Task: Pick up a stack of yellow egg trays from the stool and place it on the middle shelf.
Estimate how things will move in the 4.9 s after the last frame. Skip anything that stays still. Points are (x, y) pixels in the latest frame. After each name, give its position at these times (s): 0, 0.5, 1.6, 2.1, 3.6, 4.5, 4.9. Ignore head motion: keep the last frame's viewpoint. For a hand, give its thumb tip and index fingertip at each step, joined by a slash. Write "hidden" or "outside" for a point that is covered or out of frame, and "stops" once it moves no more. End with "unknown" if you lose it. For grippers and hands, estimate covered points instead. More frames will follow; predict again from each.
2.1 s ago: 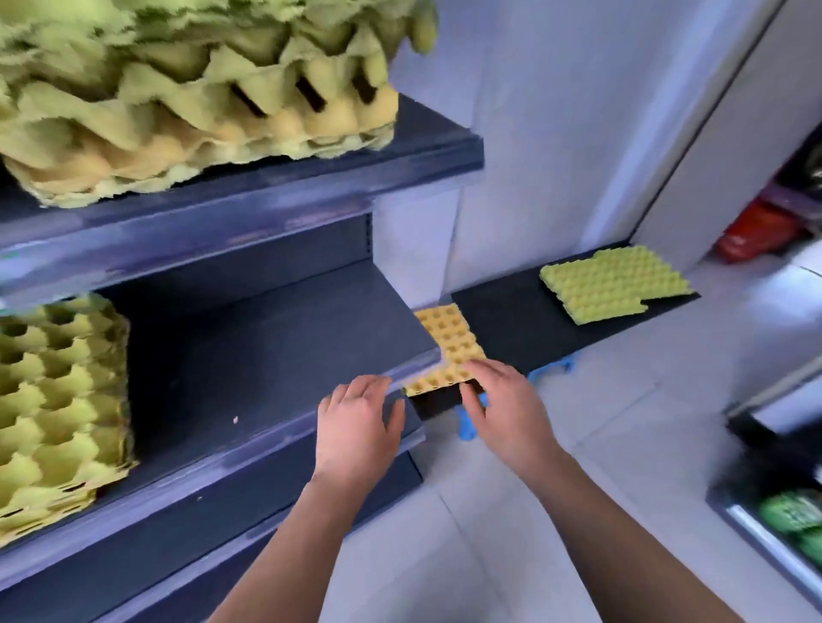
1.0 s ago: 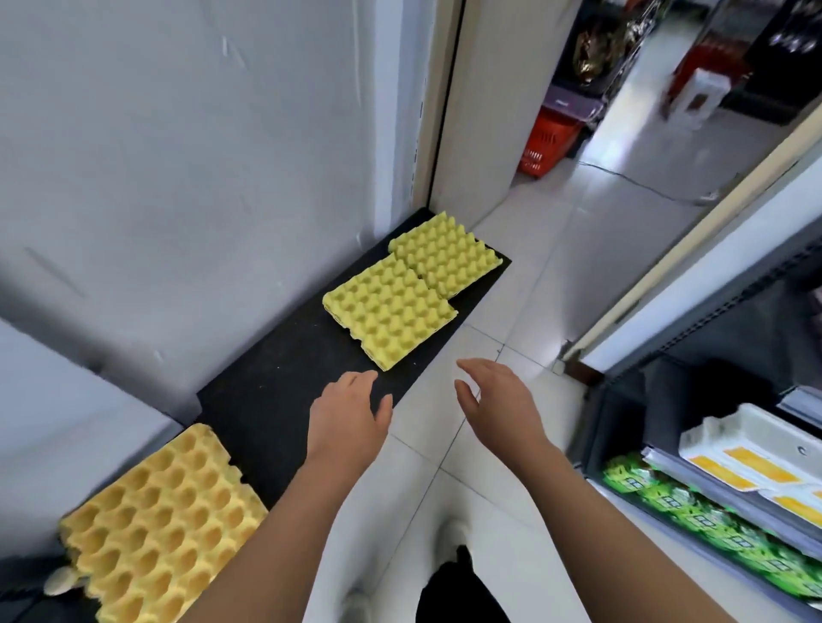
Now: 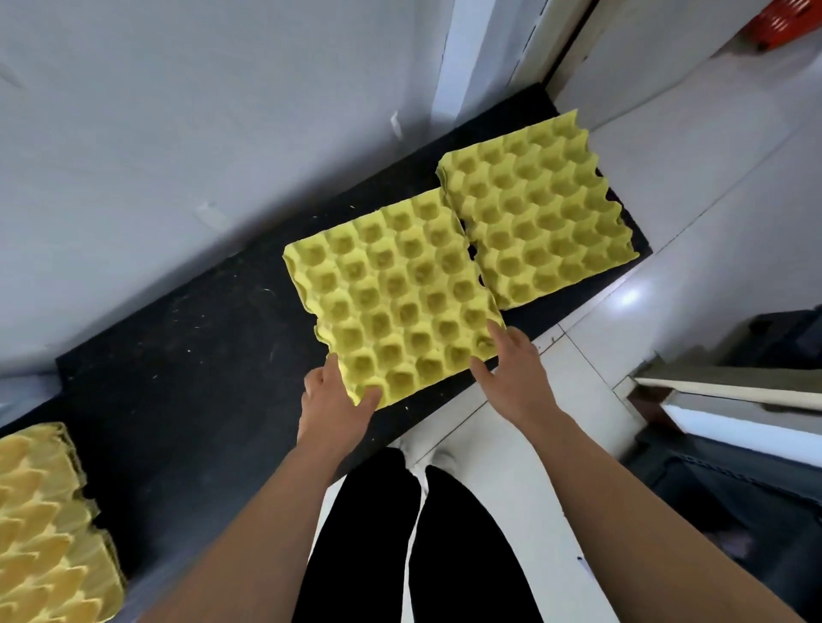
yellow-green egg tray stack: (394, 297) (391, 297) outside hidden outside hidden hidden
left hand: (381, 387)/(339, 351) (385, 366)/(320, 334) unknown
right hand: (470, 355)/(489, 318) (449, 343)/(468, 294) outside unknown

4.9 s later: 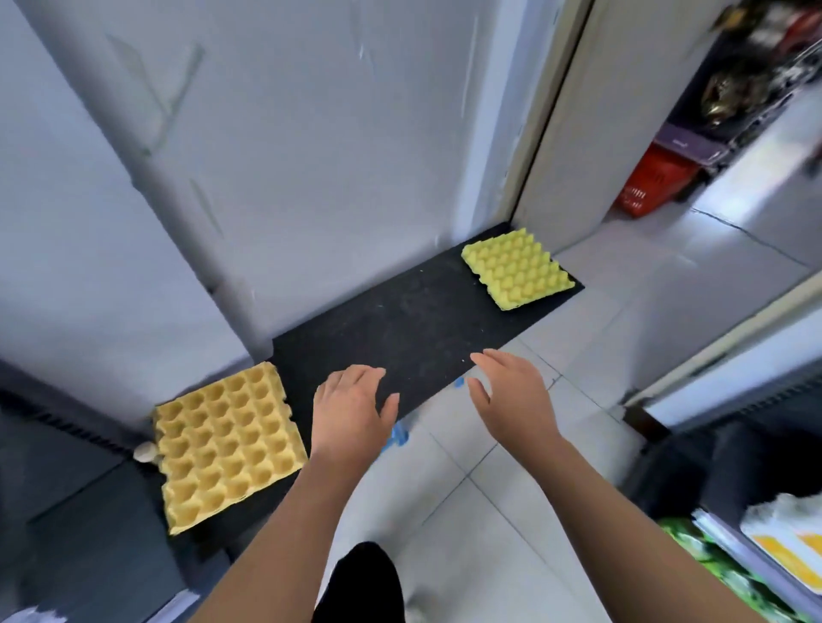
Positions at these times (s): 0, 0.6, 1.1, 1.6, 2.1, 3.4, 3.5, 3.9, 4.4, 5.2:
yellow-green egg tray stack: (516, 268) (516, 268) (516, 268) (516, 267) (505, 282) (355, 303) (317, 335) (126, 470) outside outside
left hand: (393, 393)/(379, 372) (518, 258)/(508, 248) (546, 251)/(531, 245) (527, 280)/(504, 271) (517, 289)/(488, 281) (426, 326)/(357, 344) (391, 371)/(318, 391) (155, 598)/outside outside outside
right hand: (474, 374)/(476, 351) (580, 263)/(582, 254) (601, 241)/(599, 239) (565, 264)/(565, 255) (548, 281)/(548, 266) (446, 270)/(421, 238) (411, 300)/(385, 265) (238, 432)/(201, 381) outside outside

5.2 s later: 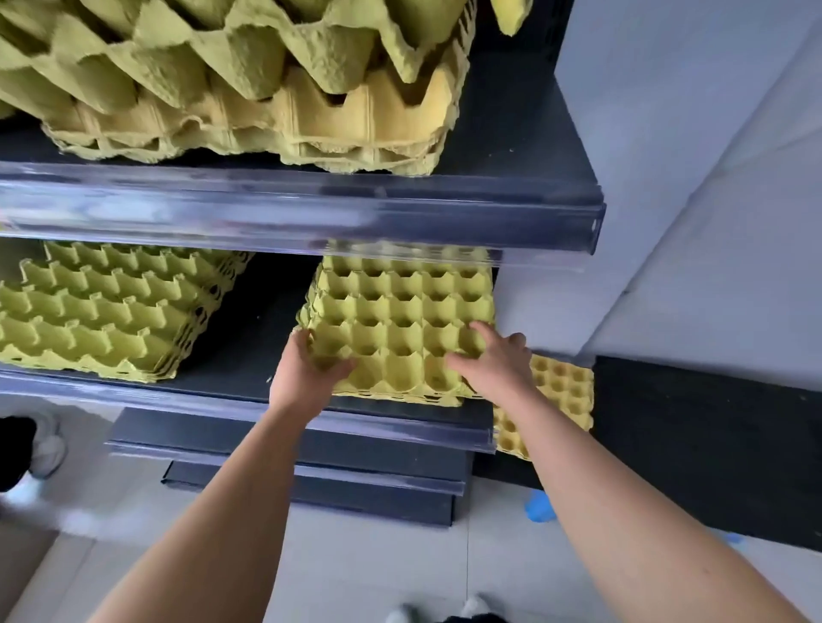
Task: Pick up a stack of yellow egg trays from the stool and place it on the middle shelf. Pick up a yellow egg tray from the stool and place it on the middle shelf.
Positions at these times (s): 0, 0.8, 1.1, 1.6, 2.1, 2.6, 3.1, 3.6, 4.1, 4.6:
yellow-green egg tray stack: (401, 319) (368, 313) stops
orange-yellow egg tray: (556, 396) (556, 396) (556, 396) (556, 396) (542, 403) (561, 405) (616, 395) (685, 392) (634, 351) (606, 369)
left hand: (357, 361)/(317, 334) (487, 405)/(478, 389) (581, 435)/(569, 413) (563, 425)/(548, 408) (513, 430)/(478, 403) (532, 432)/(504, 405) (571, 436)/(538, 400) (637, 460)/(567, 404) (567, 449)/(479, 394) (527, 457)/(459, 397)
right hand: (447, 353)/(472, 318) (579, 400)/(590, 382) (669, 426)/(672, 410) (653, 424)/(650, 411) (573, 444)/(585, 422) (591, 442)/(607, 421) (663, 440)/(679, 410) (760, 468)/(780, 417) (735, 414)/(766, 347) (714, 437)/(766, 371)

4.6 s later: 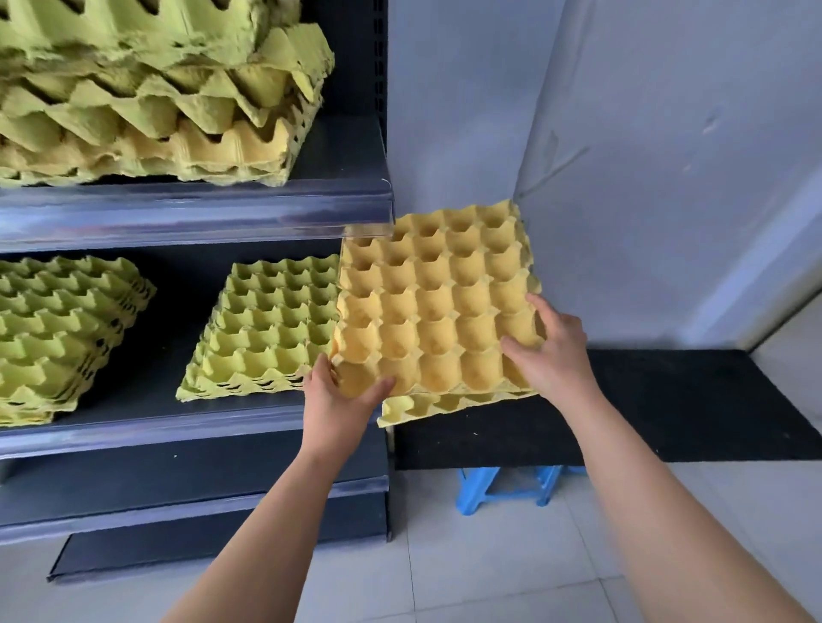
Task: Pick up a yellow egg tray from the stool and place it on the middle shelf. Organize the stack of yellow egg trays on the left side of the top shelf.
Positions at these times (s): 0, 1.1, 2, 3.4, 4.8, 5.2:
orange-yellow egg tray: (437, 308) (494, 336) (283, 308) (245, 312) stops
left hand: (394, 377)/(345, 353) (468, 415)/(415, 394) (205, 351)/(163, 338) outside outside outside
right hand: (502, 336)/(525, 292) (562, 361)/(576, 318) (320, 333)/(359, 290) outside outside outside

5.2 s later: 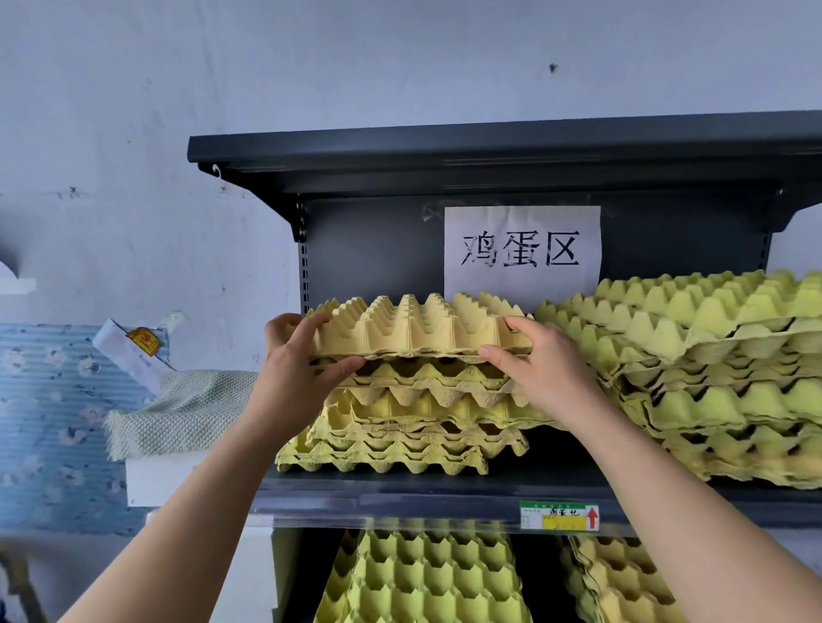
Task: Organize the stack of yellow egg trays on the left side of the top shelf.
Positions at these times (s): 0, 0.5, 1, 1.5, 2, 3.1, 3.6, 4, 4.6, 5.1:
pale yellow egg tray stack: (414, 326) (422, 317) (422, 326) (424, 331) (432, 319) (398, 343) (406, 359) (446, 333) (469, 372) (461, 374)
left hand: (358, 360)/(330, 311) (361, 354)/(332, 309) (373, 342)/(345, 297) (472, 388)/(426, 324) (396, 366)/(377, 321) (318, 375)/(315, 340) (345, 392)/(322, 371) (381, 365)/(350, 347) (417, 425)/(370, 375) (403, 412)/(358, 366)
right hand: (481, 348)/(502, 314) (492, 340)/(507, 301) (477, 370)/(501, 340) (507, 359)/(502, 318) (512, 338)/(529, 288) (456, 362)/(486, 334) (481, 387)/(501, 331) (531, 354)/(542, 316) (540, 396)/(553, 349) (537, 387)/(553, 343)

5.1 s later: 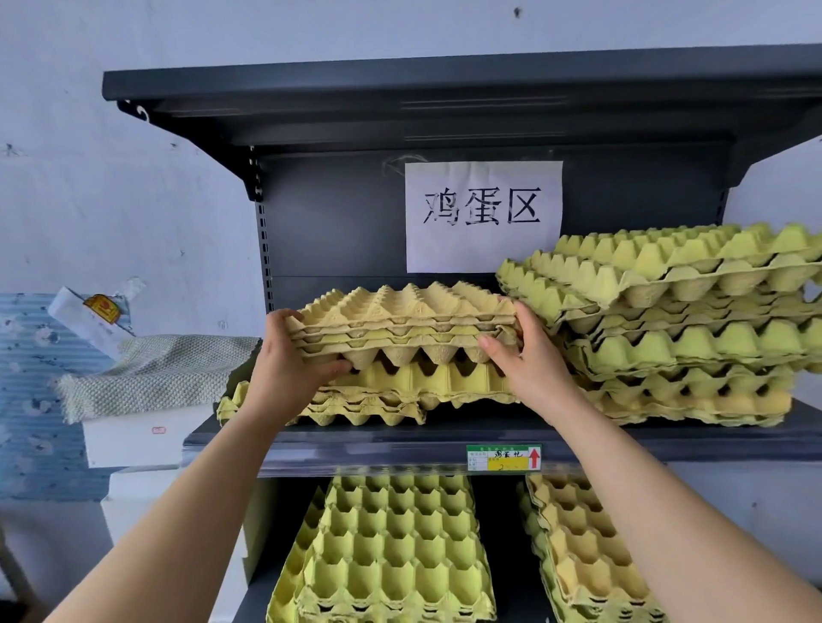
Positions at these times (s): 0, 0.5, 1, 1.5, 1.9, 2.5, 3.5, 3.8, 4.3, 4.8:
pale yellow egg tray stack: (403, 322) (386, 293) (356, 300) (352, 320) (360, 312) (373, 310) (402, 317) (395, 320) (407, 335) (390, 299)
left hand: (351, 364)/(306, 320) (317, 331)/(280, 300) (285, 322)/(256, 291) (366, 342)/(326, 291) (327, 331)/(291, 293) (250, 303)/(281, 283) (319, 303)/(325, 294) (315, 304)/(317, 299) (322, 323)/(319, 340) (293, 288)/(301, 314)
right hand: (480, 335)/(499, 293) (473, 300)/(513, 241) (413, 350)/(433, 282) (418, 385)/(414, 299) (460, 336)/(485, 280) (447, 336)/(481, 273) (453, 362)/(504, 316) (445, 363)/(499, 320) (463, 385)/(506, 332) (450, 346)/(495, 297)

